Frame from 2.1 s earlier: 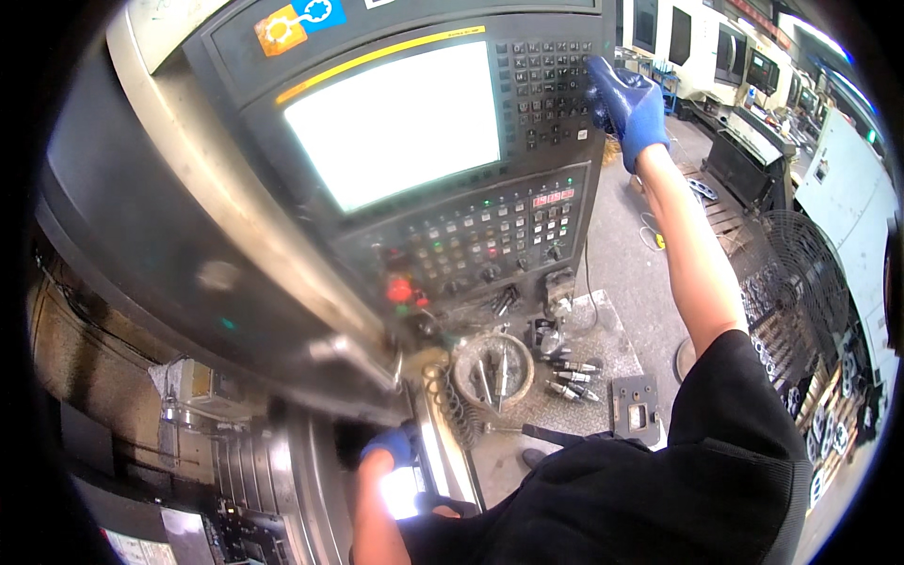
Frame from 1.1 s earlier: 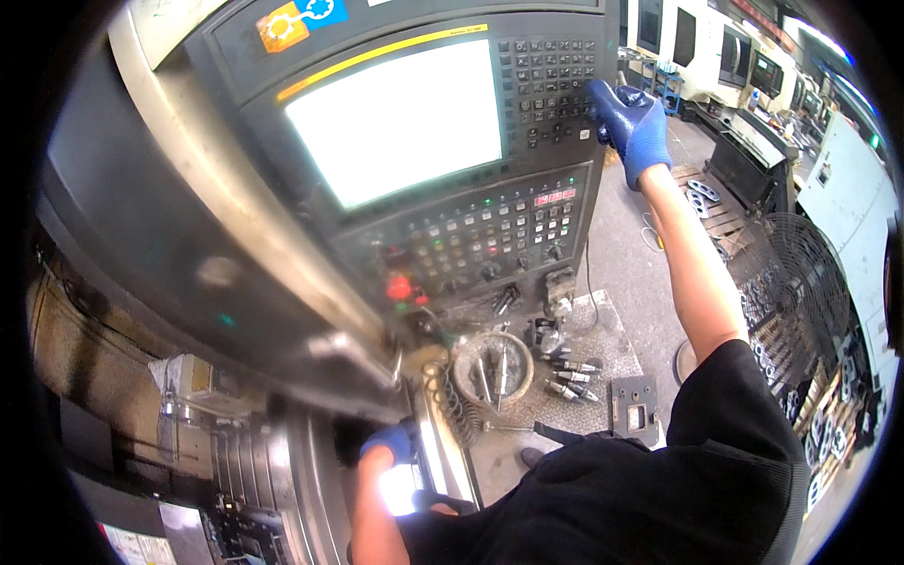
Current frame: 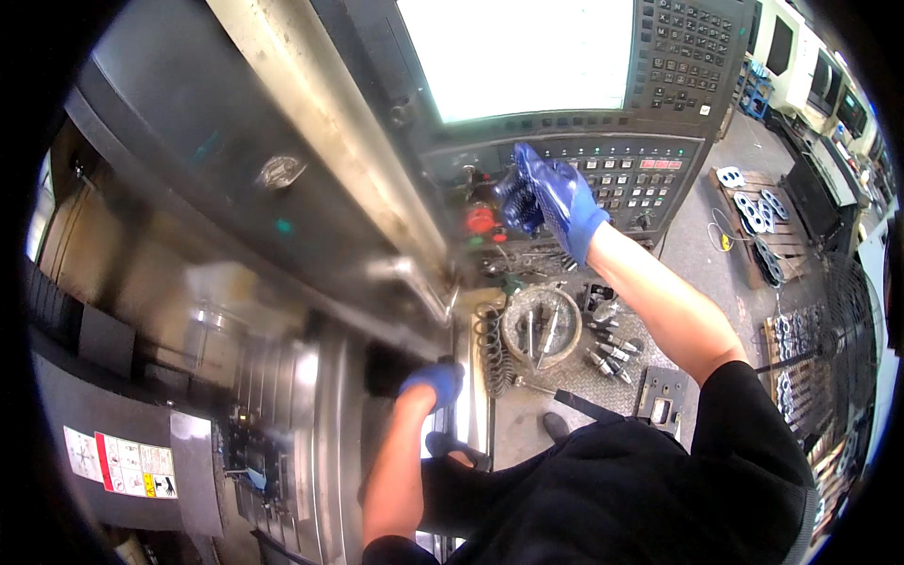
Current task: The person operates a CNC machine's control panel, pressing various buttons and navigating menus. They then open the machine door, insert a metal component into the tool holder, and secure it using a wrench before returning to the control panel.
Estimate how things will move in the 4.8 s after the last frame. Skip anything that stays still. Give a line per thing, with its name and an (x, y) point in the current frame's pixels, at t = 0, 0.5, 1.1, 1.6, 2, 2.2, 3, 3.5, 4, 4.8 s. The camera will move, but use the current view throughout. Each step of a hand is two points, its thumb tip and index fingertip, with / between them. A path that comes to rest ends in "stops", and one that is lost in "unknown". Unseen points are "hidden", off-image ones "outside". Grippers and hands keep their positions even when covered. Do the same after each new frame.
right hand: (522, 149)/(510, 184) (506, 130)/(492, 160) (528, 146)/(515, 169) (524, 127)/(513, 152) (523, 127)/(515, 155) (524, 127)/(515, 154) (543, 152)/(540, 185) (704, 66)/(696, 92) (701, 47)/(695, 65) (602, 133)/(604, 159)

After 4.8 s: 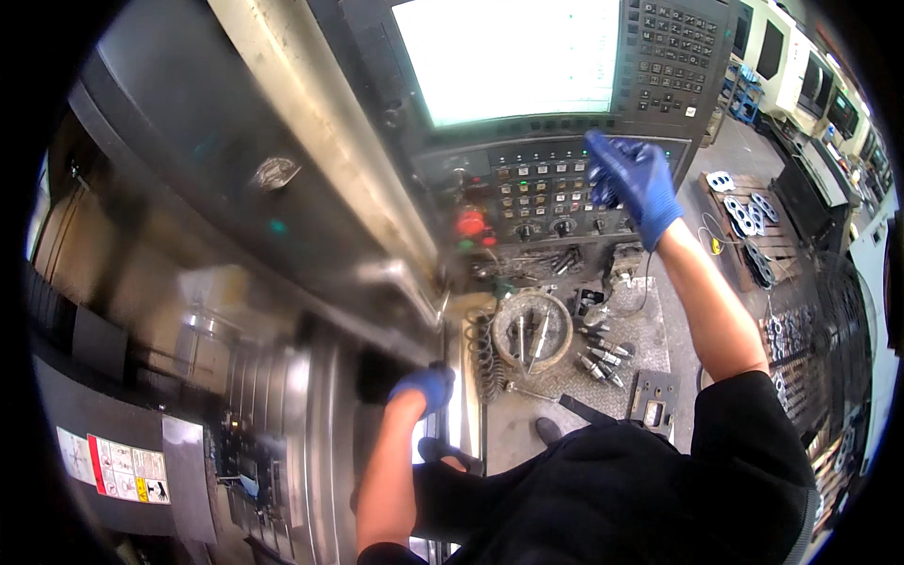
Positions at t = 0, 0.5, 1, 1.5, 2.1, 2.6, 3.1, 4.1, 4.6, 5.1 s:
left hand: (448, 385)/(443, 385) (447, 380)/(445, 381) (447, 381)/(443, 384) (448, 378)/(444, 378) (446, 382)/(445, 379) (445, 380)/(442, 381) (445, 378)/(440, 382) (447, 383)/(448, 381) (448, 385)/(451, 377) (458, 353)/(456, 348)
right hand: (590, 136)/(592, 162) (522, 145)/(513, 174) (500, 132)/(489, 165) (509, 140)/(498, 166) (516, 130)/(507, 153) (500, 224)/(500, 246) (525, 240)/(529, 246) (528, 182)/(516, 202) (534, 186)/(522, 211) (558, 166)/(547, 168)

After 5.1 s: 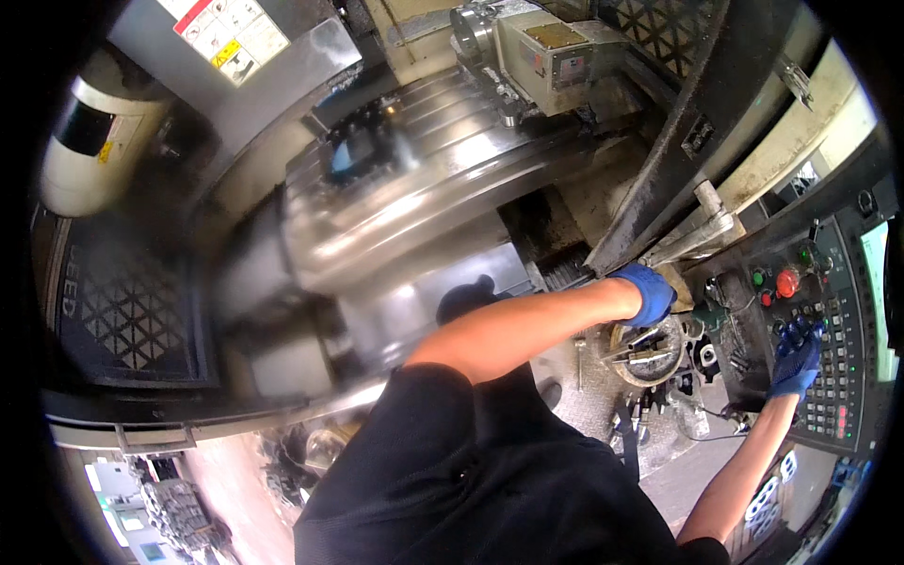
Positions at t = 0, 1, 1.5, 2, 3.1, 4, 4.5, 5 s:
left hand: (656, 311)/(653, 304) (662, 298)/(665, 290) (664, 292)/(669, 285) (670, 305)/(664, 299) (654, 331)/(663, 313) (632, 348)/(652, 317) (629, 350)/(642, 321) (634, 342)/(639, 319)
right hand: (817, 328)/(810, 314) (818, 329)/(810, 316) (814, 331)/(810, 317) (811, 329)/(806, 320) (702, 343)/(687, 348) (722, 345)/(720, 348) (716, 361)/(708, 357) (771, 331)/(774, 325)

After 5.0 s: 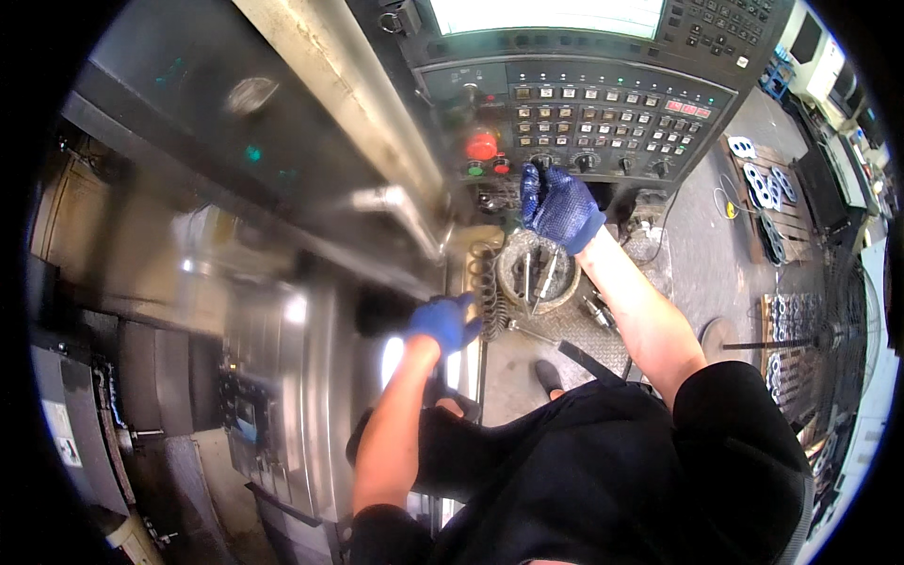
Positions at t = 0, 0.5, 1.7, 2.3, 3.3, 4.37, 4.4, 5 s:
left hand: (480, 322)/(468, 302) (475, 326)/(467, 302) (468, 321)/(461, 304) (468, 323)/(459, 300) (465, 325)/(458, 306) (464, 332)/(452, 311) (464, 332)/(452, 311) (468, 329)/(460, 311)
right hand: (549, 164)/(540, 161) (547, 165)/(540, 164) (730, 52)/(718, 72) (710, 15)/(704, 41) (738, 10)/(732, 34) (719, 64)/(707, 86) (718, 62)/(707, 85) (712, 60)/(709, 86)

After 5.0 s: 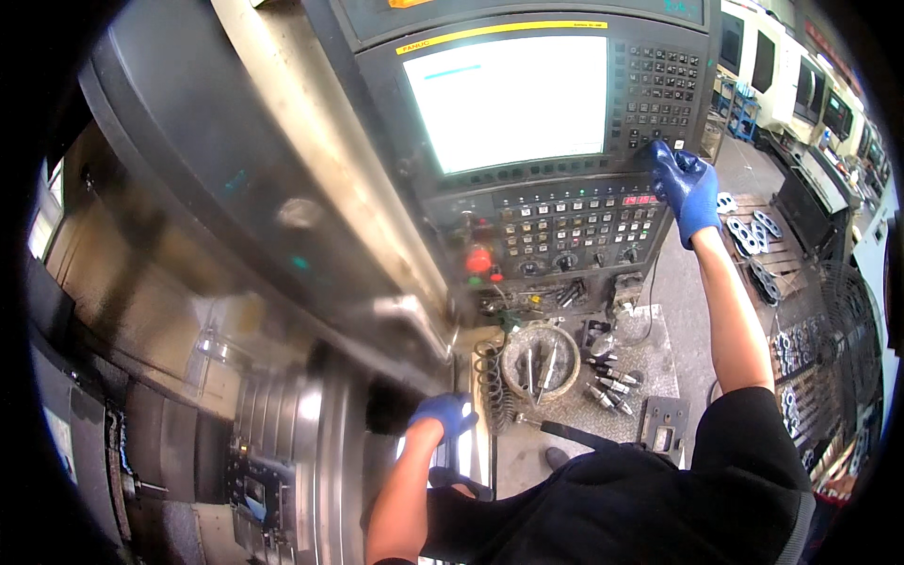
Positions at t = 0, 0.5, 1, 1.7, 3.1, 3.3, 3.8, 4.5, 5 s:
right hand: (656, 148)/(659, 171) (656, 148)/(657, 168) (677, 145)/(672, 165) (672, 148)/(668, 170) (656, 154)/(655, 175) (657, 150)/(654, 174) (651, 160)/(648, 179) (543, 272)/(524, 282) (552, 269)/(528, 276)

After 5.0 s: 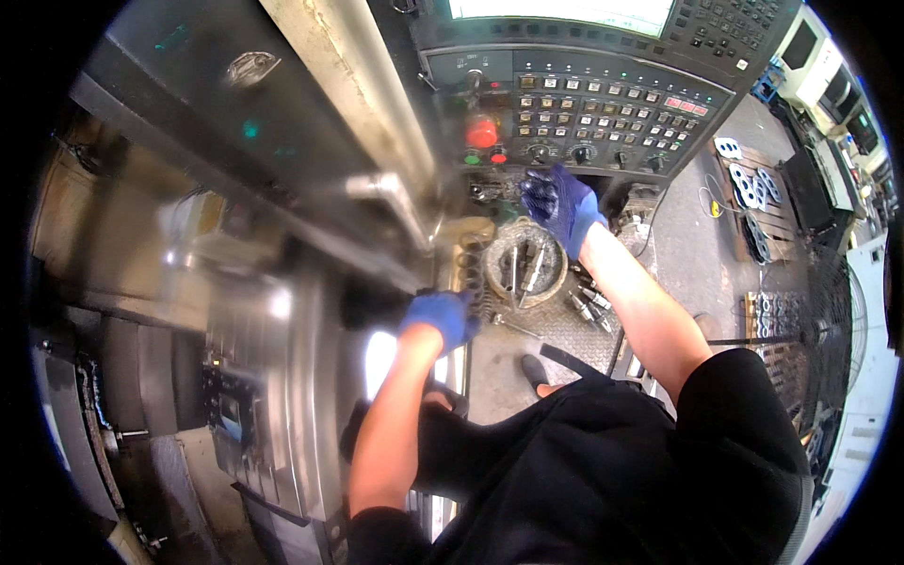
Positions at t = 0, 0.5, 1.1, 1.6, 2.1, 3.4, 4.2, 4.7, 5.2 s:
black rotary feed override knob: (583, 154) (581, 156) (582, 154) (582, 154) (582, 153) (625, 159) (622, 153) (633, 146) (633, 146)
left hand: (475, 320)/(466, 296) (504, 328)/(494, 309) (527, 355)/(525, 345) (517, 343)/(517, 338) (507, 337)/(509, 332) (550, 299)/(538, 282) (539, 293)/(534, 277) (527, 266)/(529, 247) (543, 273)/(534, 254)
right hand: (561, 163)/(532, 166) (588, 162)/(575, 153) (467, 211)/(469, 168) (499, 231)/(496, 207) (578, 161)/(591, 167) (629, 138)/(625, 124) (624, 125)/(623, 126) (628, 126)/(628, 121) (624, 117)/(624, 118)

